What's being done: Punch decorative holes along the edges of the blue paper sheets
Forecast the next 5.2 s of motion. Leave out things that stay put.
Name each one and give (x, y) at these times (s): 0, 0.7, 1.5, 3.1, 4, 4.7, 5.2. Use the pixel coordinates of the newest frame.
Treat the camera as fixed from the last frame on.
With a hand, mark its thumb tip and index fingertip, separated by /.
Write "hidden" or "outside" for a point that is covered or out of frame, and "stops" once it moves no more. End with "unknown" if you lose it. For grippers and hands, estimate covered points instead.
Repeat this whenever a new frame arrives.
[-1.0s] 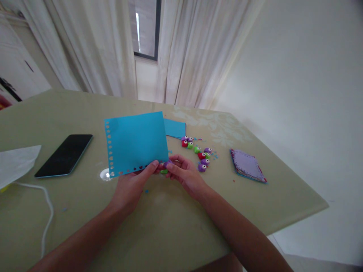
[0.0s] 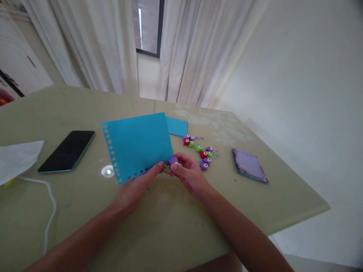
blue paper sheet with punched edges: (139, 146) (142, 142) (144, 146) (150, 135) (148, 135) (152, 136) (153, 138)
purple craft punch: (173, 162) (172, 164) (172, 163) (183, 171) stops
green craft punch: (192, 144) (192, 144) (192, 144) (191, 145) (173, 159) (175, 163) (174, 163)
left hand: (160, 161)/(160, 160) (161, 158)/(163, 165) (164, 160)/(162, 158) (161, 161)/(160, 162) (165, 161)/(165, 162) (168, 164)/(167, 165) (172, 165)/(171, 164)
right hand: (172, 165)/(171, 158) (167, 173)/(170, 160) (171, 166)/(171, 162) (193, 152)/(190, 141) (173, 160)/(174, 155) (169, 167)/(173, 161) (170, 164)/(171, 164)

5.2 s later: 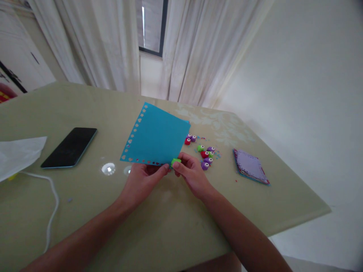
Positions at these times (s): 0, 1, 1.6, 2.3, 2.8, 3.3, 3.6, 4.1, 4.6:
blue paper sheet with punched edges: (155, 137) (150, 136) (151, 139) (148, 131) (148, 135) (149, 136) (149, 136) (155, 143) (155, 146)
green craft punch: (176, 162) (190, 154) (178, 171) stops
green craft punch: (201, 148) hidden hidden (192, 145) (176, 157) (178, 157) (178, 157) (178, 160) (178, 162)
left hand: (174, 164)/(173, 163) (167, 161)/(164, 164) (161, 157)/(160, 168) (159, 154)/(160, 161) (165, 157)/(164, 160) (164, 158)/(164, 163) (165, 158)/(164, 164) (169, 164)/(168, 169) (169, 165)/(169, 172)
right hand: (172, 163)/(172, 163) (186, 157)/(184, 147) (200, 148)/(194, 143) (191, 148)/(195, 146) (173, 163)/(177, 152) (173, 163)/(176, 153) (173, 164)/(176, 154) (174, 162)/(175, 157) (174, 164)/(175, 158)

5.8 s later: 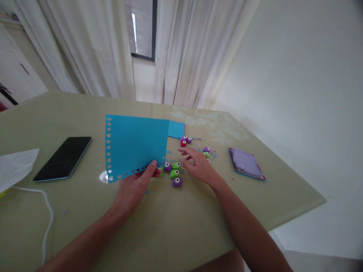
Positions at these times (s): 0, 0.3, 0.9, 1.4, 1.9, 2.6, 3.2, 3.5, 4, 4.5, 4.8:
blue paper sheet with punched edges: (136, 146) (139, 145) (142, 146) (148, 149) (154, 153) (155, 154) (142, 151) (146, 148) (143, 143) (144, 142) (148, 145)
red craft punch: (183, 143) (183, 144) (180, 154) (175, 159) (174, 163) (173, 165) (183, 166) stops
purple craft punch: (189, 141) (189, 141) (189, 141) (189, 141) (189, 141) (189, 141) (189, 141) (189, 141) (187, 144) (172, 160) (173, 160)
left hand: (156, 162)/(159, 172) (159, 163)/(160, 173) (161, 164)/(162, 172) (164, 167)/(164, 174) (164, 172)/(166, 174) (164, 169)/(167, 168) (160, 164)/(161, 177) (159, 166)/(158, 181) (157, 163)/(155, 181) (161, 165)/(158, 176) (162, 166)/(158, 178)
right hand: (183, 160)/(177, 150) (187, 152)/(181, 141) (176, 158)/(177, 148) (169, 167)/(173, 155) (171, 165)/(171, 159) (169, 169)/(172, 164) (182, 167)/(179, 156) (190, 144)/(188, 135) (185, 148)/(183, 140) (165, 167)/(171, 156) (165, 168)/(171, 158)

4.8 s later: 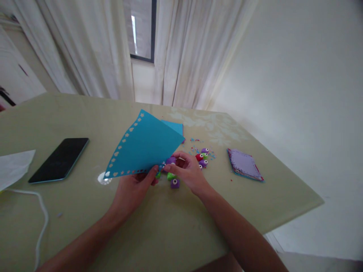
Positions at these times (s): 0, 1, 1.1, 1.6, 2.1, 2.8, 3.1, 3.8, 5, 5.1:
blue paper sheet with punched edges: (145, 146) (151, 152) (150, 149) (141, 143) (140, 145) (140, 141) (140, 141) (141, 141) (142, 143) (146, 144)
purple craft punch: (170, 161) (168, 164) (168, 163) (184, 157) (175, 162) stops
purple craft punch: (205, 151) (205, 151) (205, 151) (205, 151) (205, 151) (211, 149) (204, 143) (172, 158) stops
left hand: (159, 167)/(155, 179) (164, 171)/(162, 180) (163, 171)/(161, 179) (158, 165)/(155, 181) (156, 164)/(156, 171) (157, 165)/(154, 178) stops
right hand: (163, 169)/(169, 159) (165, 167)/(168, 163) (166, 164)/(168, 160) (181, 160)/(179, 154) (209, 149)/(203, 146) (211, 148)/(206, 147) (207, 146)/(201, 139) (173, 157)/(172, 153) stops

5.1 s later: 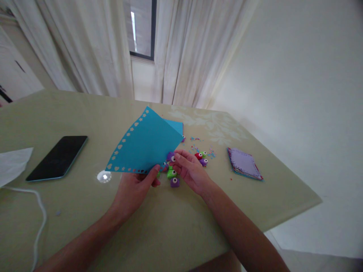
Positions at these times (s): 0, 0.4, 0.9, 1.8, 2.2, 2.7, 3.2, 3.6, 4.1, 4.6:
blue paper sheet with punched edges: (146, 143) (150, 145) (152, 146) (137, 140) (134, 139) (135, 143) (143, 145) stops
purple craft punch: (171, 157) (171, 160) (169, 162) (188, 154) (162, 159) stops
purple craft punch: (183, 138) (183, 138) (183, 138) (183, 138) (183, 138) (183, 144) (174, 156) stops
left hand: (161, 166)/(157, 177) (163, 169)/(159, 179) (163, 168)/(159, 181) (156, 160)/(154, 174) (151, 156)/(153, 171) (156, 159)/(153, 175) (160, 165)/(155, 180) (159, 166)/(154, 184) stops
right hand: (174, 155)/(173, 154) (170, 162)/(170, 159) (170, 160)/(169, 160) (188, 157)/(184, 152) (186, 146)/(180, 140) (182, 148)/(179, 140) (173, 154)/(171, 152) stops

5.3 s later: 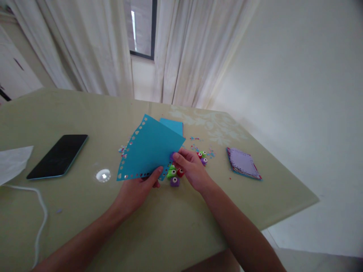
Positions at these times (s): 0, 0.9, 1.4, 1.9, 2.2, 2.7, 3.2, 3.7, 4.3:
blue paper sheet with punched edges: (150, 149) (144, 146) (138, 145) (143, 143) (140, 142) (145, 144) (147, 146) (152, 148) (149, 147)
purple craft punch: (175, 157) (187, 152) (178, 160) (178, 160) hidden hidden hidden hidden hidden
red craft punch: (199, 155) (198, 155) (198, 155) (194, 145) (178, 155) (175, 157) (174, 158) (174, 158) (178, 156)
left hand: (163, 168)/(157, 185) (158, 164)/(153, 184) (151, 163)/(150, 164) (154, 161)/(153, 166) (158, 162)/(157, 163) (161, 163)/(160, 166) (163, 165)/(162, 163) (164, 167)/(164, 167) (164, 166)/(163, 166)
right hand: (172, 154)/(171, 159) (185, 157)/(182, 148) (196, 152)/(195, 148) (192, 146)/(189, 143) (173, 158)/(176, 154) (170, 158)/(172, 158) (170, 159)/(173, 159) (173, 154)/(175, 161) (177, 150)/(178, 154)

